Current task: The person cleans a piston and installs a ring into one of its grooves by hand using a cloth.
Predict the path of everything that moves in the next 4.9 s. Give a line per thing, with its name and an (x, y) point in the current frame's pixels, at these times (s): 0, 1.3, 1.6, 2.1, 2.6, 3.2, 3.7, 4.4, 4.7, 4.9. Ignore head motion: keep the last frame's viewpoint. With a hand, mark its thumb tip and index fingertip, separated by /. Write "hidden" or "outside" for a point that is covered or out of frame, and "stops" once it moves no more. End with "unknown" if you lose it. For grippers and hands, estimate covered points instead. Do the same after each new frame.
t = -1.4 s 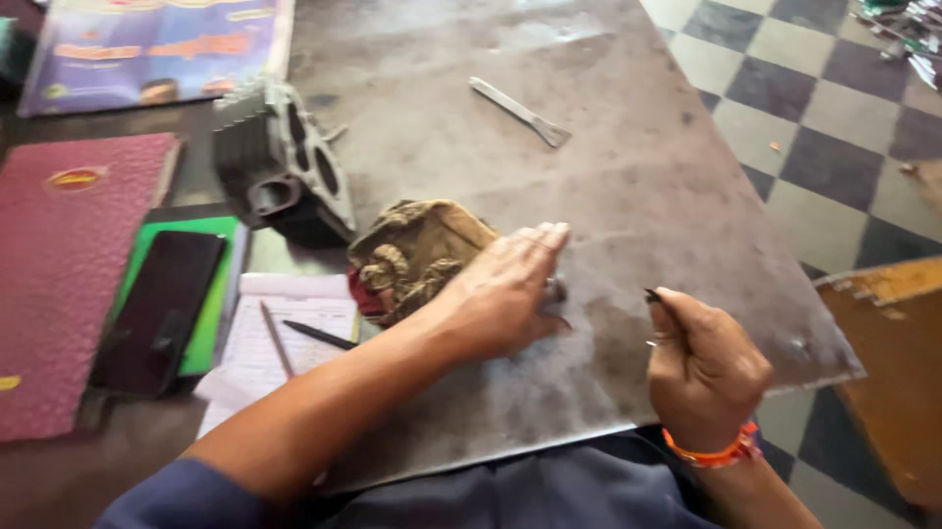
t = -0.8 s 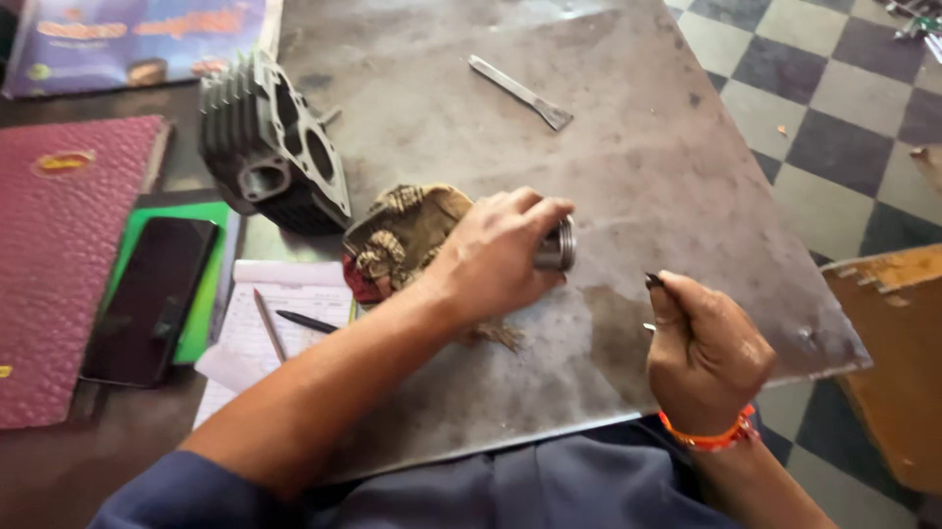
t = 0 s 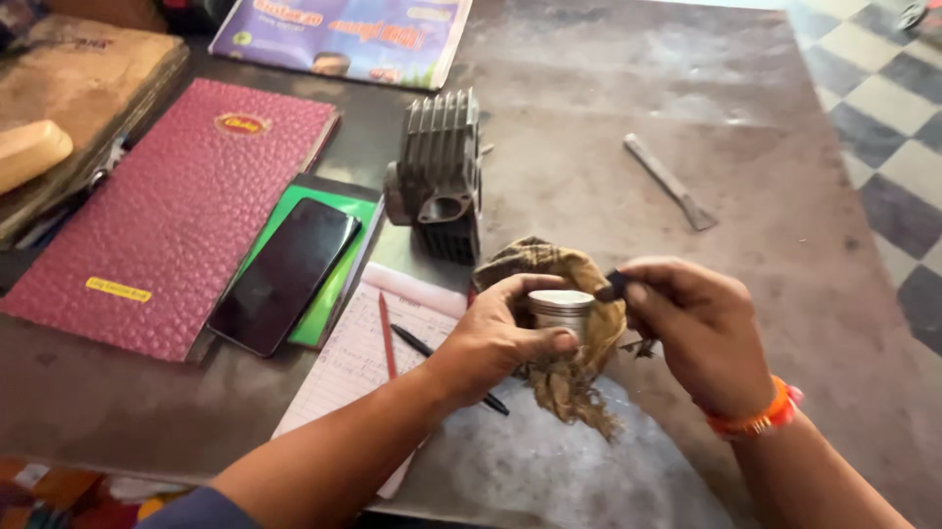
small thin dark scraping tool: (618, 287) (599, 304) (598, 307) (600, 308) (602, 309) (585, 322) (586, 325) (586, 321) (596, 304) (599, 310)
left hand: (572, 338)/(568, 285) (583, 349)/(563, 288) (587, 350)/(562, 292) (593, 354)/(563, 298) (593, 352)/(566, 302) (570, 344)/(558, 306) (574, 343)/(577, 312) (572, 346)/(575, 317) (571, 347)/(574, 317) (576, 341)/(572, 302)
right hand: (632, 292)/(619, 275) (611, 308)/(607, 297) (606, 312)/(601, 301) (603, 315)/(597, 303) (611, 307)/(607, 298) (600, 324)/(591, 312) (597, 327)/(587, 315) (600, 324)/(588, 310) (609, 309)/(600, 293) (611, 315)/(604, 301)

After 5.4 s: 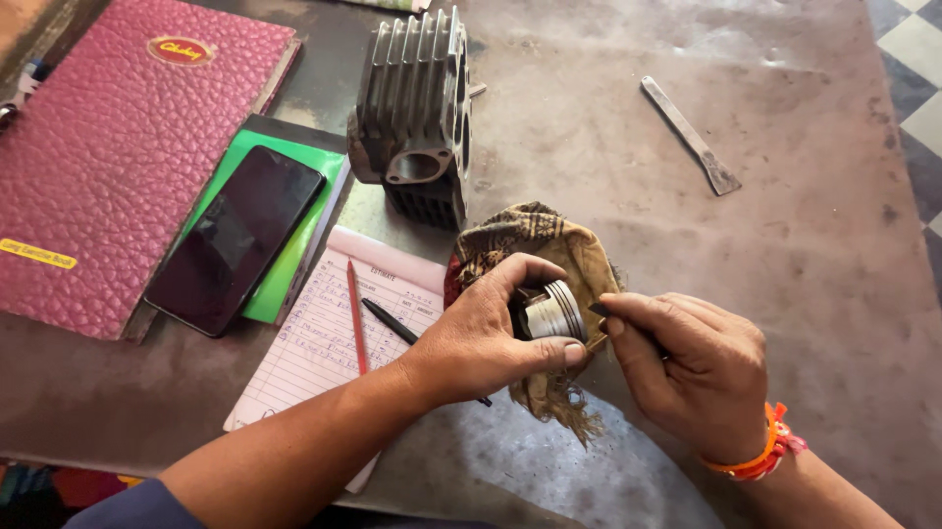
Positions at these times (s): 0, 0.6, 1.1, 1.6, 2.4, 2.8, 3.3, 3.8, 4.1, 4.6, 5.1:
silver grooved piston: (552, 316) (551, 317) (543, 322) (545, 336) (547, 335) (542, 331) (546, 338) (549, 334) (539, 332) (543, 340) (544, 343)
left hand: (580, 356)/(566, 285) (593, 375)/(536, 282) (583, 376)/(542, 293) (571, 378)/(577, 316) (566, 376)/(564, 320) (566, 377)/(568, 324) (573, 363)/(563, 319) (559, 381)/(563, 322) (560, 383)/(565, 321) (576, 367)/(556, 313) (567, 374)/(552, 323)
right hand: (613, 315)/(607, 299) (607, 324)/(607, 311) (582, 335)/(588, 319) (583, 348)/(571, 322) (585, 356)/(574, 320) (586, 351)/(578, 323) (578, 367)/(569, 324) (585, 354)/(578, 313) (589, 342)/(585, 326) (576, 364)/(571, 324) (579, 355)/(576, 330)

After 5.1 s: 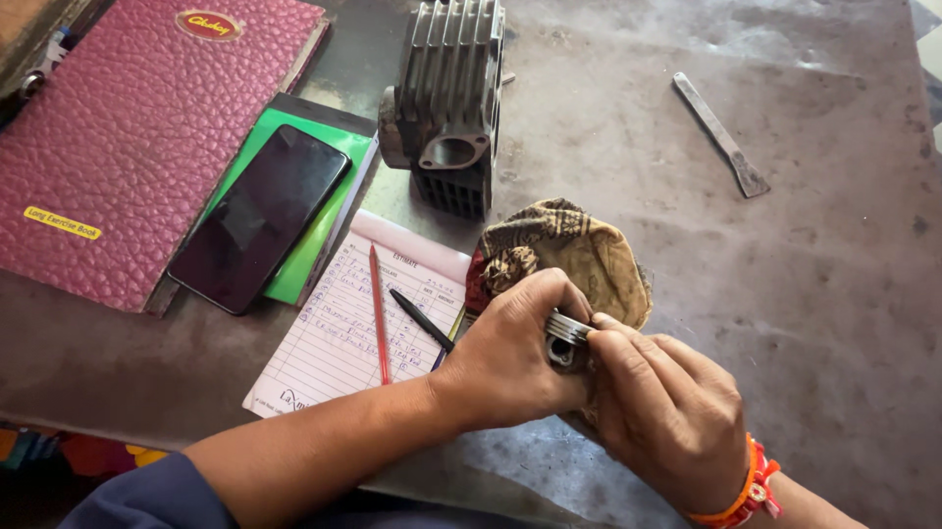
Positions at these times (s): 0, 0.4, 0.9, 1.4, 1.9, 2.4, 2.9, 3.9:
left hand: (589, 372)/(577, 320) (582, 371)/(593, 325) (584, 371)/(584, 324) (576, 367)/(580, 323) (583, 363)/(584, 322) (574, 350)/(576, 315) (584, 359)/(585, 311) (585, 365)/(590, 312)

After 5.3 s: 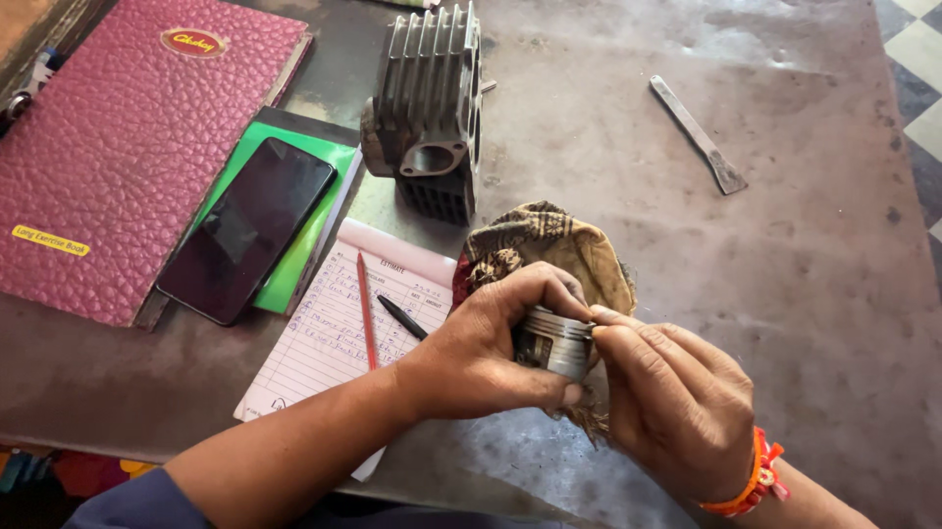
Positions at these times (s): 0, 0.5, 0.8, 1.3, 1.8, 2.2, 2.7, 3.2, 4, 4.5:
silver grooved piston: (555, 342) (563, 339) (556, 338) (553, 342) (557, 338) (566, 321) (583, 312) (580, 320) (576, 296) (578, 305)
left hand: (579, 395)/(582, 325) (583, 389)/(593, 314) (584, 391)/(587, 319) (564, 373)/(576, 313) (587, 379)/(582, 322) (594, 359)/(592, 295) (589, 358)/(587, 267) (585, 369)/(597, 271) (588, 344)/(573, 268) (588, 354)/(580, 278)
right hand: (613, 343)/(609, 325) (616, 348)/(605, 321) (608, 340)/(606, 327) (606, 353)/(592, 323) (605, 347)/(599, 322) (621, 325)/(618, 307) (640, 312)/(638, 296) (628, 318)/(627, 301) (653, 295)/(650, 279) (642, 302)/(641, 296)

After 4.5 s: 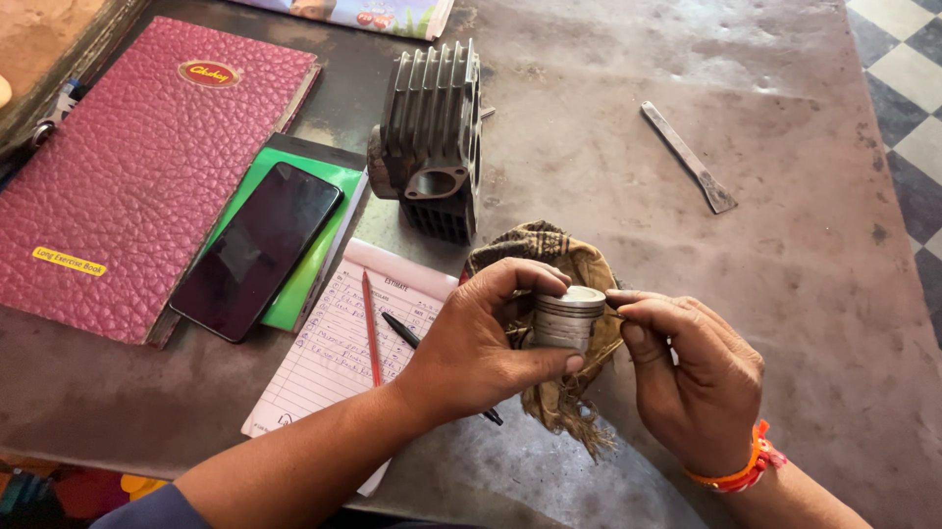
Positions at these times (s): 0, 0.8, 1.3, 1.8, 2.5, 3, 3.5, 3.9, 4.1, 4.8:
small thin dark scraping tool: (615, 310) (613, 312) (611, 313) hidden hidden (638, 291) (619, 310) stops
right hand: (627, 315)/(625, 309) (603, 332)/(598, 315) (620, 316)/(619, 307) (605, 326)/(606, 318) (612, 320)/(618, 314) (645, 291)/(650, 283) (628, 314)/(627, 305) stops

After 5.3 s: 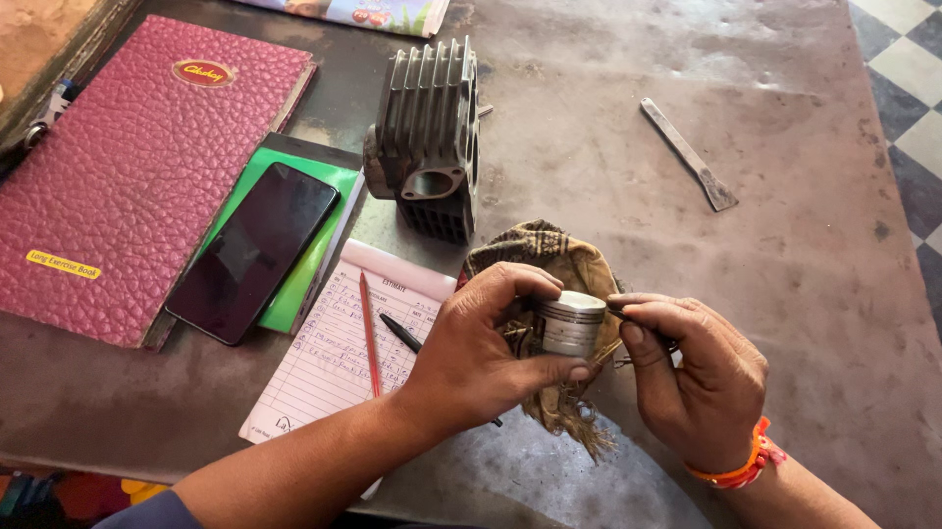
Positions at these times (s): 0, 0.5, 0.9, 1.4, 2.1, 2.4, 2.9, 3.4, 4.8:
silver grooved piston: (570, 325) (570, 326) (574, 328) (569, 342) (560, 341) (563, 341) (562, 344) (560, 349) (555, 321)
left hand: (584, 372)/(556, 296) (584, 377)/(558, 296) (588, 383)/(563, 289) (586, 389)/(565, 286) (559, 363)/(568, 313) (546, 359)/(571, 315) (546, 359)/(570, 316) (544, 358)/(572, 315) (572, 363)/(555, 274)
right hand: (629, 319)/(631, 311) (623, 316)/(624, 310) (623, 323)/(622, 317) (608, 329)/(611, 320) (600, 330)/(603, 326) (607, 329)/(611, 324) (611, 330)/(612, 328) (602, 344)/(602, 332) (601, 339)/(605, 327)

